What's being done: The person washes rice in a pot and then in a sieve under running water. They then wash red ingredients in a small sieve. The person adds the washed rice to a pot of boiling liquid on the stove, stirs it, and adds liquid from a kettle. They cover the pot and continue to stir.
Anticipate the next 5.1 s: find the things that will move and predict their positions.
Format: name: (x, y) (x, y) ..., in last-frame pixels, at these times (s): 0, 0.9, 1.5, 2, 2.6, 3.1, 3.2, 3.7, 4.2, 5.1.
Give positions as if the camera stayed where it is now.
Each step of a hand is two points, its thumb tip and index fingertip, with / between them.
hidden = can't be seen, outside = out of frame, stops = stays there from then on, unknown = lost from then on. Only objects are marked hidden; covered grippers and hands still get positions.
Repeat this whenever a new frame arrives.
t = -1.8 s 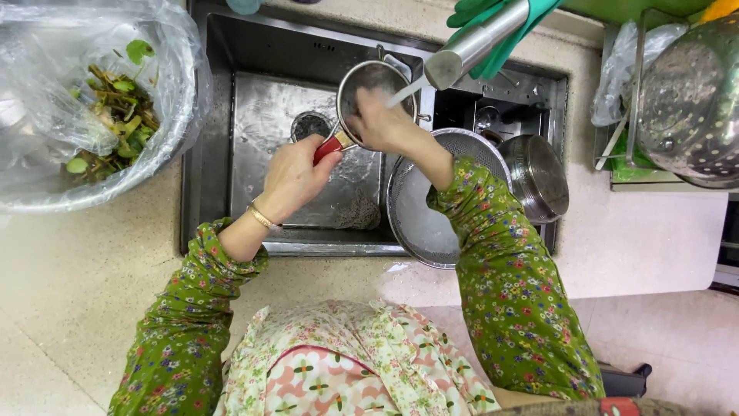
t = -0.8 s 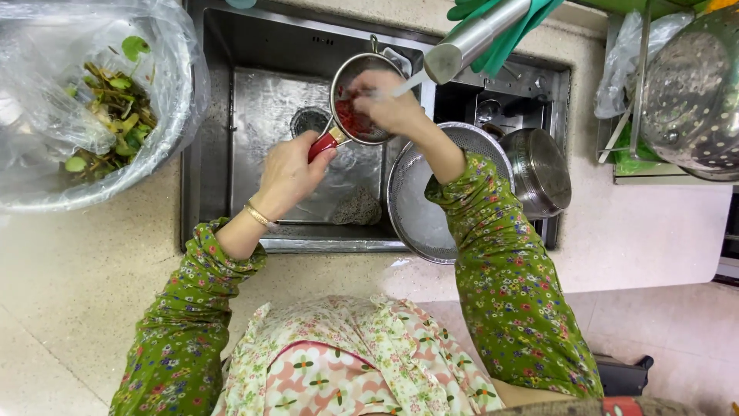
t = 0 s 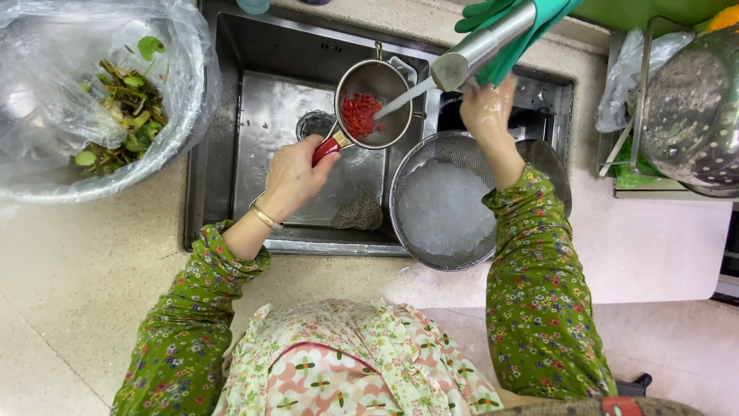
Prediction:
small red-handled sieve with goji berries: (373, 104) (383, 119) (583, 195) (584, 143) (547, 107) (523, 101) (524, 101) (515, 127) (512, 135) (502, 133)
steel pot with copper handles and engraved base: (547, 171) (547, 171) (547, 171) (547, 171) (547, 171) (544, 178) (549, 180) (584, 203) (605, 228) (620, 300)
left hand: (337, 155)/(323, 152) (343, 180)/(335, 172) (527, 235)/(528, 218) (534, 192)/(529, 174) (501, 126)/(498, 112) (485, 121)/(478, 108) (485, 121)/(477, 107) (478, 127)/(478, 117) (485, 130)/(476, 122) (472, 144)/(473, 134)
right hand: (469, 85)/(481, 69) (403, 235)/(407, 209) (549, 266)/(548, 254) (511, 257)/(491, 250) (512, 233)/(494, 220) (493, 223)/(490, 217) (494, 225)/(491, 218) (518, 248)/(512, 238) (530, 273)/(524, 261) (522, 324)/(520, 315)

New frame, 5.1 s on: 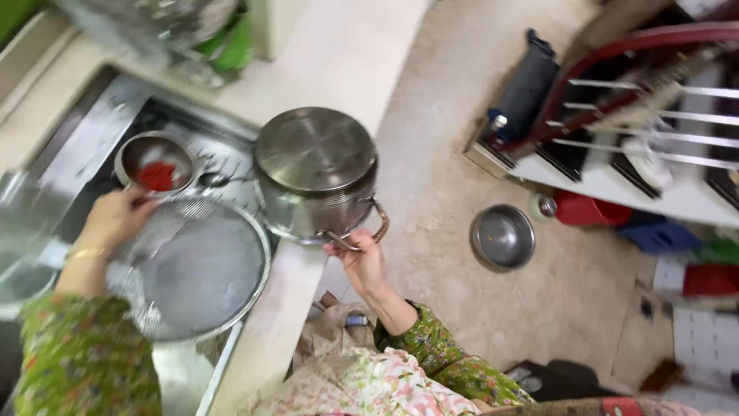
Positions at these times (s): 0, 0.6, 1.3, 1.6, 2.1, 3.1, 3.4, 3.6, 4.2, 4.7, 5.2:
steel pot with copper handles and engraved base: (315, 173) (566, 248) outside outside outside outside outside outside outside outside outside
left hand: (158, 204)/(150, 196) (443, 201)/(441, 214) (738, 412)/outside outside outside outside outside outside outside outside outside
right hand: (355, 234)/(346, 232) (491, 290)/(481, 280) outside outside outside outside outside outside outside outside outside

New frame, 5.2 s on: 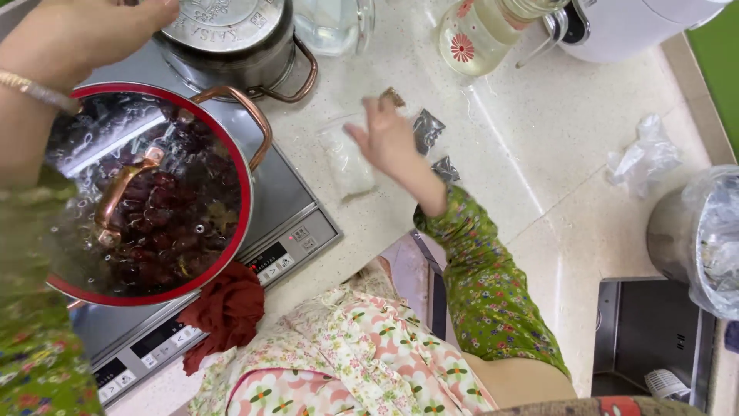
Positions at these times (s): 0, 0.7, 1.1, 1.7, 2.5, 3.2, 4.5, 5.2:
dark red cloth: (225, 312) (220, 302) (335, 200) (167, 293) (332, 338) (629, 383) hidden (595, 231)
left hand: (175, 11)/(157, 10) (254, 312)/(238, 293) (263, 328)/(251, 307) (192, 389)/(183, 368) (338, 363)/(355, 350) outside/(621, 406) (655, 371)/(648, 358) (600, 300)/(632, 277)
right hand: (349, 129)/(364, 97) (266, 297)/(247, 287) (294, 183)/(280, 168) (138, 317)/(104, 288) (343, 357)/(346, 340) (703, 397)/(677, 381) (731, 368)/(706, 362) outside

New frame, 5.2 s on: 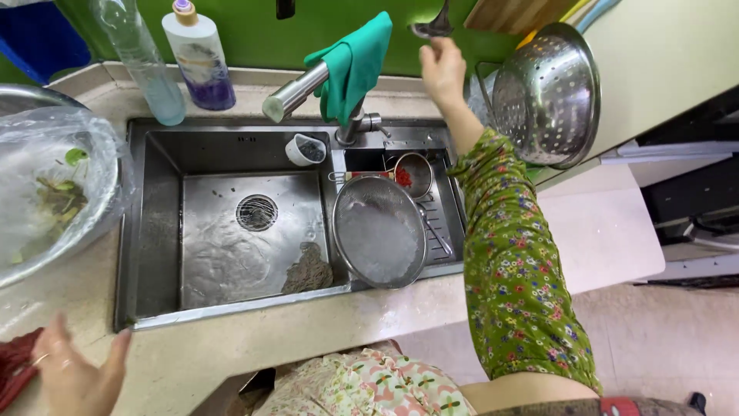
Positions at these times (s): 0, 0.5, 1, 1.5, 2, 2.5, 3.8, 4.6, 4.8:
steel ladle: (436, 23) (442, 30) (475, 64) (364, 168) outside outside hidden outside outside
left hand: (127, 335)/(60, 327) (307, 248)/(284, 222) (329, 246)/(314, 221) (300, 277)/(331, 278) outside unknown
right hand: (425, 47)/(433, 41) outside (478, 39)/(482, 53) (361, 208)/(352, 208) outside outside unknown

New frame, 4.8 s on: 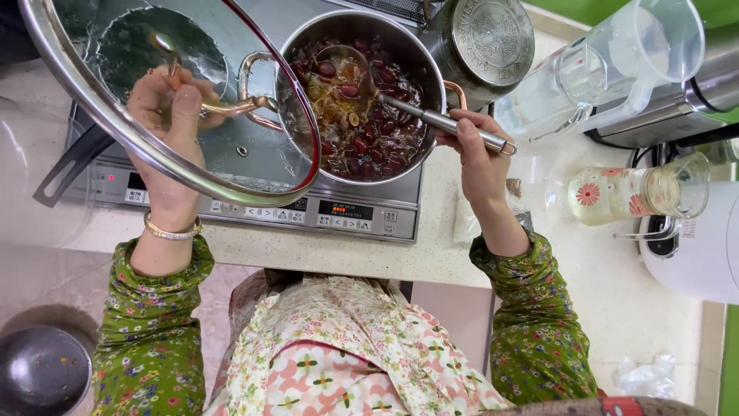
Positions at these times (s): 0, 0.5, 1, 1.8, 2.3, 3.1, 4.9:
steel ladle: (402, 106) (411, 161) stops
red-rimmed glass lid: (173, 90) (295, 86) (579, 196) (456, 207) stops
larger packet of dark seeds: (523, 222) (523, 222) (545, 236) (587, 262) stops
left hand: (191, 88)/(186, 79) (283, 67)/(280, 61) (567, 142)/(577, 130) (470, 214)/(475, 210) (379, 245)/(364, 221) (357, 261)/(348, 220) unknown
right hand: (465, 124)/(453, 116) (440, 182)/(440, 150) (492, 232)/(502, 210) (570, 270)/(574, 257) (487, 257)/(486, 248) (398, 239)/(393, 229) (603, 275)/(594, 266)

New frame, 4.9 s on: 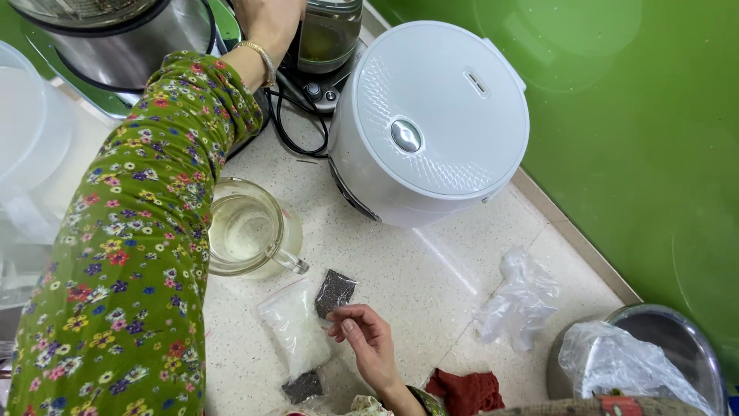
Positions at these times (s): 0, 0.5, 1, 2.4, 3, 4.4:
right hand: (346, 321)/(337, 312) (346, 342)/(337, 331) (344, 356)/(328, 307) outside outside outside

